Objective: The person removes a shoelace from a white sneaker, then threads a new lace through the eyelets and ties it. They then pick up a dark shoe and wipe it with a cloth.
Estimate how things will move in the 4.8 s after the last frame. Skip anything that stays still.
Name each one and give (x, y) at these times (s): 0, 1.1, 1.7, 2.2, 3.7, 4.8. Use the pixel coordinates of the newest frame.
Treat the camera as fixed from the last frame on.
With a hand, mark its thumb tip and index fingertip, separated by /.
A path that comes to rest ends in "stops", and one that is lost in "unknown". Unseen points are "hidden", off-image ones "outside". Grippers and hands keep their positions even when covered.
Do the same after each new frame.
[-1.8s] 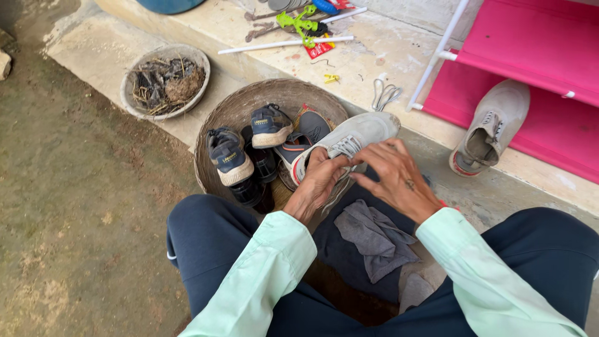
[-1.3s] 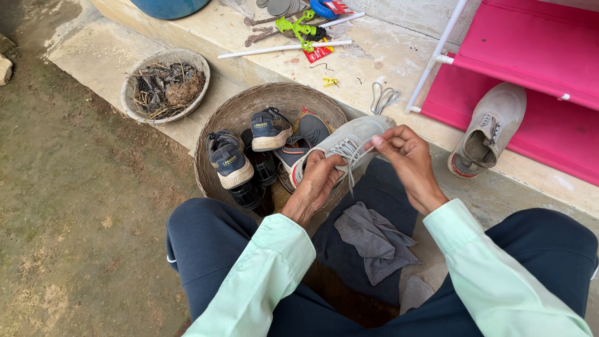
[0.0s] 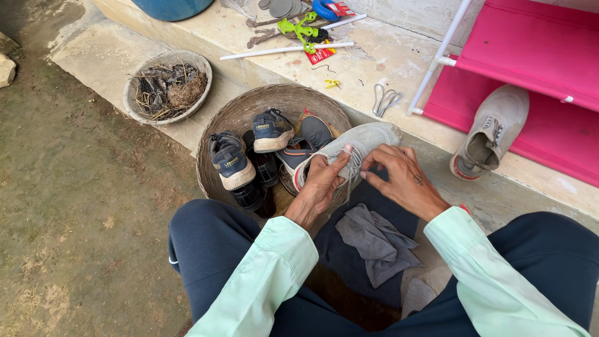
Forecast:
white sneaker with red heel trim: (348, 152) (369, 183) (365, 166) (359, 164) (354, 163) (359, 150)
light grey shoelace: (355, 167) (367, 191) (363, 176) (359, 175) (362, 175) (358, 171)
left hand: (348, 147)/(354, 152) (364, 177)/(368, 181) (342, 150)/(362, 156) (349, 149)/(360, 158) (346, 145)/(360, 154) (351, 166)/(358, 153)
right hand: (363, 178)/(365, 171) (403, 132)/(425, 89) (365, 170)/(367, 163) (363, 168)/(366, 167) (374, 163)/(369, 152) (361, 168)/(364, 164)

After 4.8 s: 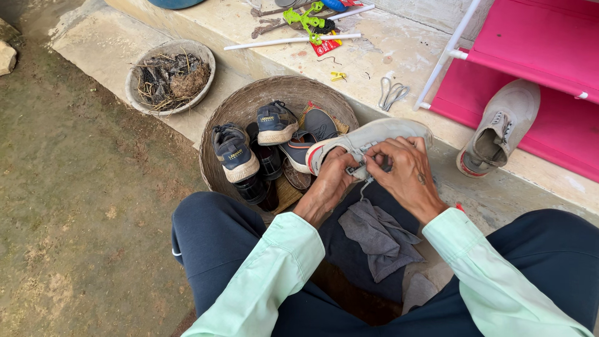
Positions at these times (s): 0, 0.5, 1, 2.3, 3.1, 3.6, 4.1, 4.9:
white sneaker with red heel trim: (365, 145) (362, 140) (362, 143) (356, 129) (357, 132) (363, 142) (350, 132) (346, 126)
light grey shoelace: (364, 167) (363, 154) (363, 160) (361, 143) (363, 146) (365, 158) (356, 144) (357, 148)
left hand: (356, 161)/(364, 148) (352, 158)/(359, 145) (354, 162)/(361, 148) (342, 150)/(348, 137) (344, 151)/(352, 138) (354, 159)/(359, 147) (338, 149)/(343, 134) (329, 143)/(333, 134)
right hand: (367, 164)/(370, 160) (366, 161)/(370, 153) (367, 160)/(370, 154) (372, 156)/(375, 150) (372, 157)/(376, 152) (363, 157)/(368, 152) (373, 156)/(375, 150) (395, 224)/(386, 225)

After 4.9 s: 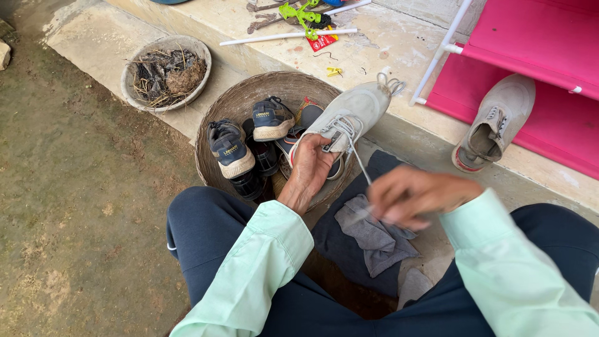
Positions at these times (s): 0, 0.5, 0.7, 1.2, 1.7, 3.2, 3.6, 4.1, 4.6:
white sneaker with red heel trim: (343, 122) (345, 121) (355, 120) (350, 126) (348, 126) (347, 136) (379, 180) (366, 162) (357, 142)
light grey shoelace: (353, 142) (352, 138) (360, 139) (361, 143) (352, 139) (354, 143) (380, 182) (372, 164) (358, 155)
left hand: (326, 139)/(329, 129) (329, 138)/(337, 125) (338, 144)/(345, 128) (338, 144)/(344, 128) (331, 140)/(337, 129) (334, 147)/(343, 136) (370, 177)/(381, 172) (355, 150)/(367, 152) (342, 137)/(354, 139)
right hand: (391, 218)/(382, 219) (371, 141)/(370, 153) (366, 142)/(368, 148) (391, 124)/(386, 132) (372, 150)/(371, 142) (421, 103)/(422, 104) (374, 132)/(372, 126) (377, 141)/(379, 134) (362, 155)/(366, 152)

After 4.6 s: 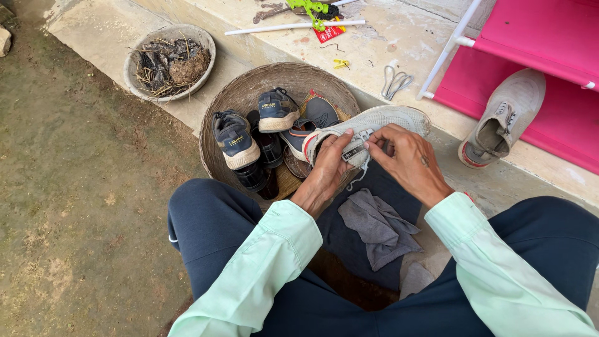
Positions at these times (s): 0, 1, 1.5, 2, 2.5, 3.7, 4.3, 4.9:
left hand: (348, 130)/(360, 132) (362, 153)/(363, 133) (364, 158)/(363, 138) (358, 153)/(361, 131) stops
right hand: (369, 148)/(373, 145) (370, 150)/(375, 147) (384, 135)/(386, 129) (368, 152)/(380, 148) (378, 133)/(385, 131) (381, 134)/(383, 141) (368, 150)/(375, 157) (371, 149)/(373, 150)

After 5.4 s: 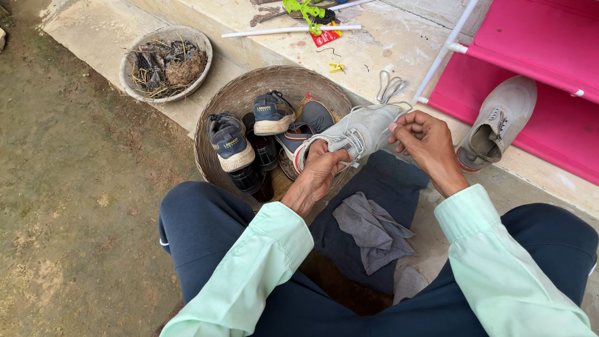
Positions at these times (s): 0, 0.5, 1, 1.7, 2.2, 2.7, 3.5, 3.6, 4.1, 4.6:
white sneaker with red heel trim: (350, 136) (359, 153) (381, 182) (367, 170) (356, 157) (352, 148) (349, 152) (355, 146) stops
light grey shoelace: (359, 140) (361, 157) (374, 181) (364, 172) (359, 162) (352, 154) (358, 154) stops
left hand: (350, 157)/(352, 139) (351, 167)/(354, 151) (365, 189)/(365, 180) (356, 151)/(362, 159) (339, 134)/(360, 145) (327, 127)/(348, 136) (338, 131)/(355, 138) (339, 138)/(352, 140) (353, 157)/(359, 144) (352, 156)/(357, 144)
right hand: (393, 127)/(394, 130) (425, 109)/(426, 109) (381, 134)/(372, 115) (376, 146)/(377, 139) (364, 153)/(366, 145) (372, 319)/(333, 292) (362, 145)/(365, 128) (380, 135)/(383, 126) (366, 152)/(366, 146) (370, 155)/(375, 150)

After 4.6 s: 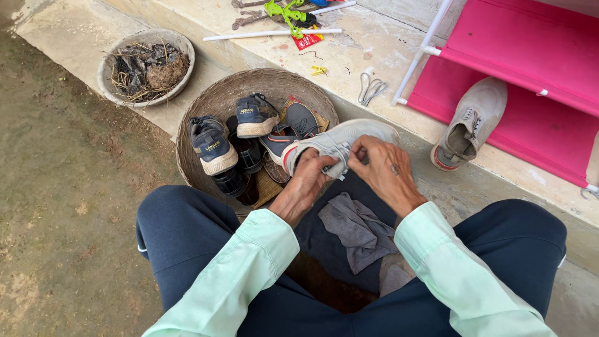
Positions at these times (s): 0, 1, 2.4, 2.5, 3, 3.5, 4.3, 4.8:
right hand: (352, 159)/(357, 154) (357, 155)/(366, 146) (352, 151)/(357, 148) (360, 150)/(366, 146) (350, 151)/(353, 144) (359, 149)/(364, 140) (356, 150)/(360, 141) (359, 150)/(364, 137)

